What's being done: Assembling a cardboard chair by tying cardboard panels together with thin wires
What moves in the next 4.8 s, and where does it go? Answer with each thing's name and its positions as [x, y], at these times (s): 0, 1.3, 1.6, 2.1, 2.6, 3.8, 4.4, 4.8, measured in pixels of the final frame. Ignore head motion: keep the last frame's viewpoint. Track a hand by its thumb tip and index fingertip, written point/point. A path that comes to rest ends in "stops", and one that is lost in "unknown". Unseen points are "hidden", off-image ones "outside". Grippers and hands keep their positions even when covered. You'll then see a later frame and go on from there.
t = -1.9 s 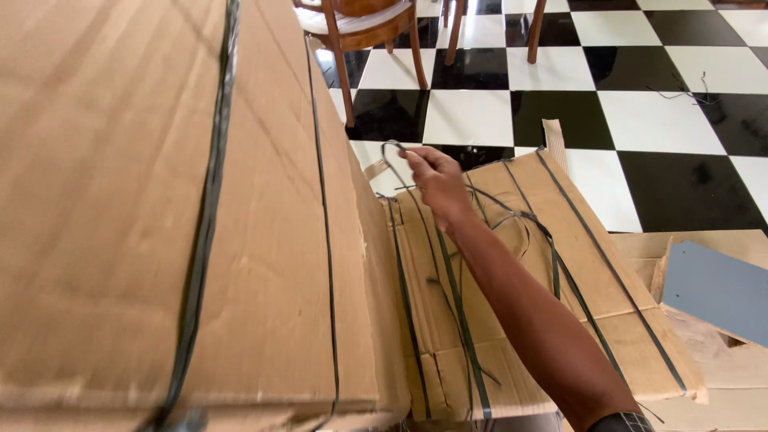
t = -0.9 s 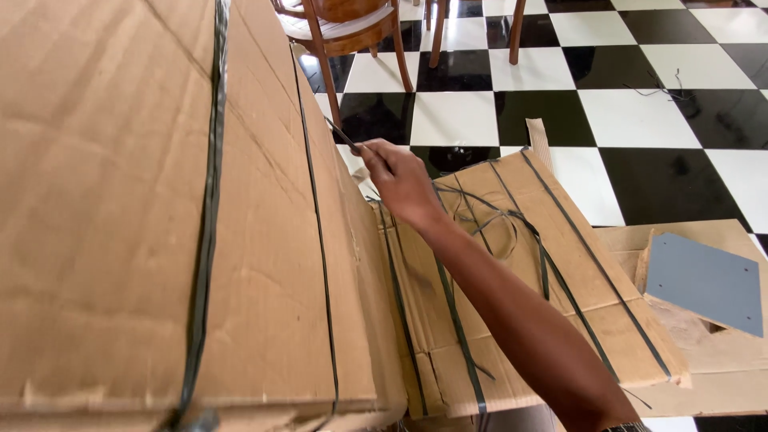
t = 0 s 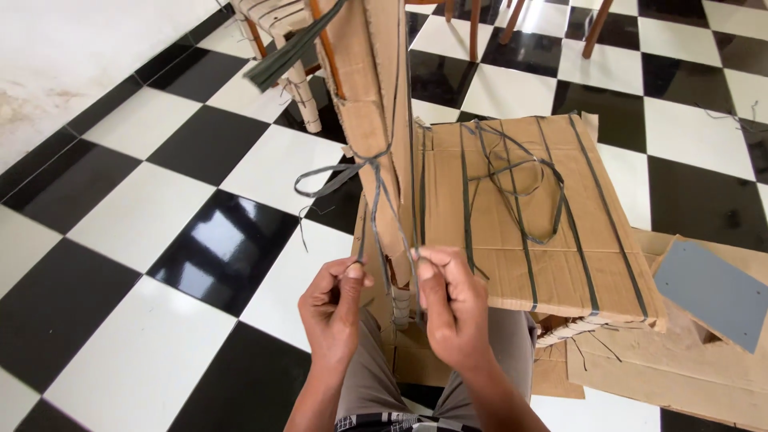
dark grey plastic tie strip: [413, 228] [423, 269] [393, 273] [382, 270] [383, 266] [383, 249] [387, 251] [389, 260]
left hand: [360, 269]/[365, 260] [402, 270]/[403, 271] [395, 249]/[396, 249] [380, 247]/[394, 252] [393, 255]/[394, 246] [380, 254]/[376, 245] [379, 262]/[384, 253] [384, 271]/[391, 270]
right hand: [425, 270]/[413, 253] [436, 361]/[421, 348] [389, 388]/[378, 377] [350, 406]/[341, 397] [405, 306]/[393, 301] [405, 236]/[406, 219] [401, 248]/[383, 257] [412, 234]/[410, 219]

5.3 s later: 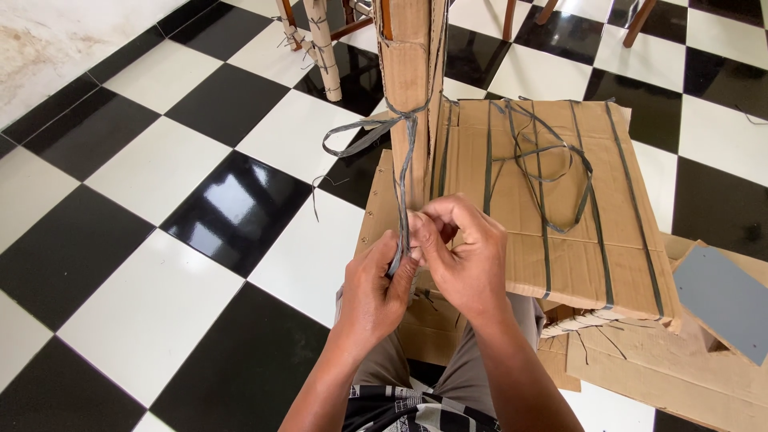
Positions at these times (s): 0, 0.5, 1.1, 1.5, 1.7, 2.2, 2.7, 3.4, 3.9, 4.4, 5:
dark grey plastic tie strip: [406, 240] [401, 234] [407, 245] [401, 246] [403, 254] [403, 237] [405, 250] [410, 235] [395, 247] stops
left hand: [419, 249]/[420, 262] [412, 248]/[412, 256] [391, 246]/[404, 247] [393, 234]/[407, 250] [402, 236]/[404, 250] [410, 241]/[414, 232] [402, 236]/[414, 236] [413, 244]/[417, 233] [397, 262]/[405, 265] [374, 235]/[401, 238] [358, 220]/[388, 239]
right hand: [412, 216]/[413, 222] [399, 221]/[399, 235] [417, 266]/[417, 282] [415, 272]/[402, 265] [416, 283]/[406, 270] [413, 248]/[416, 224] [415, 280]/[411, 270] [411, 264]/[412, 246] [408, 263]/[389, 252] [401, 259]/[396, 261] [409, 245]/[409, 270]

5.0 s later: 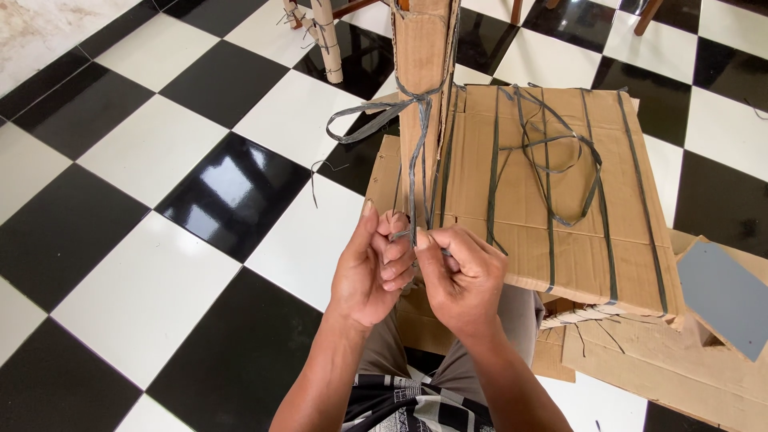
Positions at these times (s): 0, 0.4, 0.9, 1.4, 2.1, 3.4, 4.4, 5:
dark grey plastic tie strip: [404, 234] [396, 230] [407, 226] [410, 181] [415, 182] [409, 200] [410, 188] [412, 184]
left hand: [364, 205]/[394, 226] [357, 215]/[405, 226] [380, 219]/[379, 243] [329, 170]/[335, 200] [315, 152]/[337, 174] [351, 204]/[370, 213] [405, 189]/[409, 183] [401, 188]/[408, 185]
right hand: [418, 232]/[417, 258] [416, 229]/[418, 260] [426, 230]/[418, 232] [481, 183]/[480, 183] [437, 193]/[440, 177] [412, 206]/[402, 200] [424, 194]/[429, 191] [426, 197]/[415, 189]

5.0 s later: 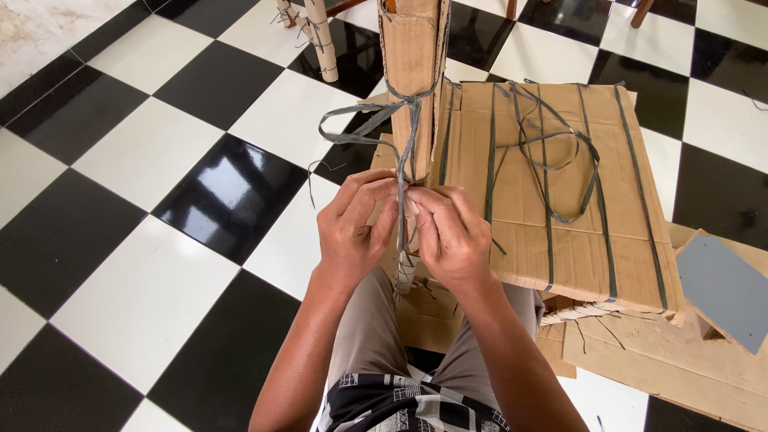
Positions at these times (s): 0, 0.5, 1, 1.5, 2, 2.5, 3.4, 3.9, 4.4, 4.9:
dark grey plastic tie strip: [407, 185] [411, 187] [409, 188] [410, 190] [410, 186] [413, 192] [423, 203] stops
dark grey plastic tie strip: [576, 162] [576, 162] [576, 162] [576, 162] [576, 162] [576, 162] [576, 162] [576, 162] [577, 219] [547, 277]
left hand: [395, 190]/[401, 187] [400, 204]/[404, 195] [393, 214]/[399, 214] [376, 188]/[386, 196] [372, 145]/[378, 156] [382, 159]/[380, 149] [420, 231]/[416, 205] [421, 240]/[421, 231] [426, 270]/[388, 237] [510, 321]/[520, 316]
right hand: [420, 198]/[409, 190] [420, 204]/[410, 209] [420, 202]/[411, 206] [417, 205]/[415, 203] [434, 220]/[422, 212] [425, 251]/[412, 244] [420, 266]/[414, 271] [542, 230]/[565, 209] [544, 238]/[548, 242] [500, 339]/[499, 336]

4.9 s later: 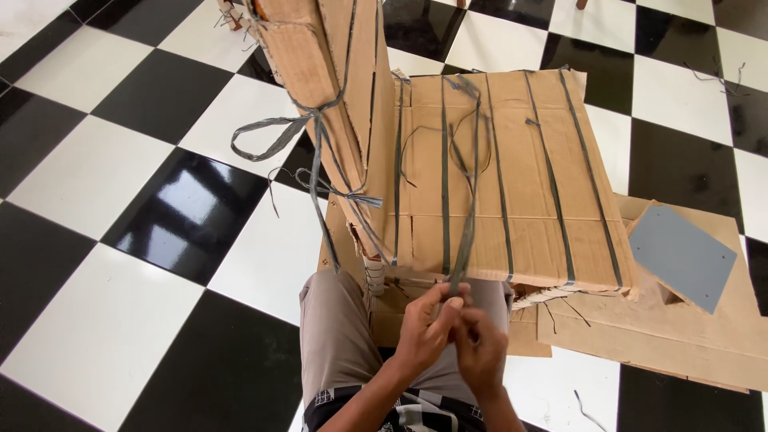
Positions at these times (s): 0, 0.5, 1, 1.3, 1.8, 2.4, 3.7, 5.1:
dark grey plastic tie strip: [463, 258] [414, 292] [461, 297] [507, 255] [467, 66] [368, 63] [386, 151] [329, 241]
left hand: [458, 302]/[468, 296] [419, 325]/[434, 318] [442, 361]/[452, 354] [394, 337]/[403, 329] [302, 211]/[304, 230] [296, 194]/[299, 202] [287, 243]/[287, 227] [356, 267]/[368, 260]
right hand: [454, 321]/[453, 318] [472, 336]/[471, 313] [488, 308]/[453, 298] [531, 268]/[505, 267] [470, 129]/[470, 109] [366, 98]/[357, 85] [416, 242]/[404, 224] [358, 295]/[356, 284]

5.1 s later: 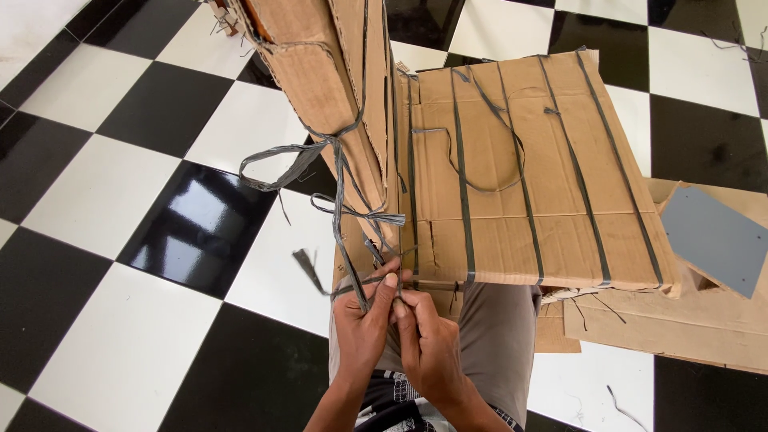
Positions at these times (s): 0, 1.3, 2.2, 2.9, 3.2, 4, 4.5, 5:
dark grey plastic tie strip: [390, 276] [389, 291] [385, 298] [389, 277] [389, 277] [383, 251] [379, 250] [389, 245]
left hand: [393, 280]/[403, 272] [396, 302]/[384, 277] [383, 319]/[367, 302] [351, 274]/[388, 289] [380, 311]/[393, 287] [311, 245]/[312, 264] [284, 222]/[288, 242] [292, 253]/[304, 257]
right hand: [398, 309]/[394, 298] [398, 320]/[397, 312] [396, 309]/[389, 292] [395, 291]/[400, 297] [397, 300]/[394, 292] [429, 256]/[434, 250] [432, 258]/[429, 255] [429, 267]/[425, 266]

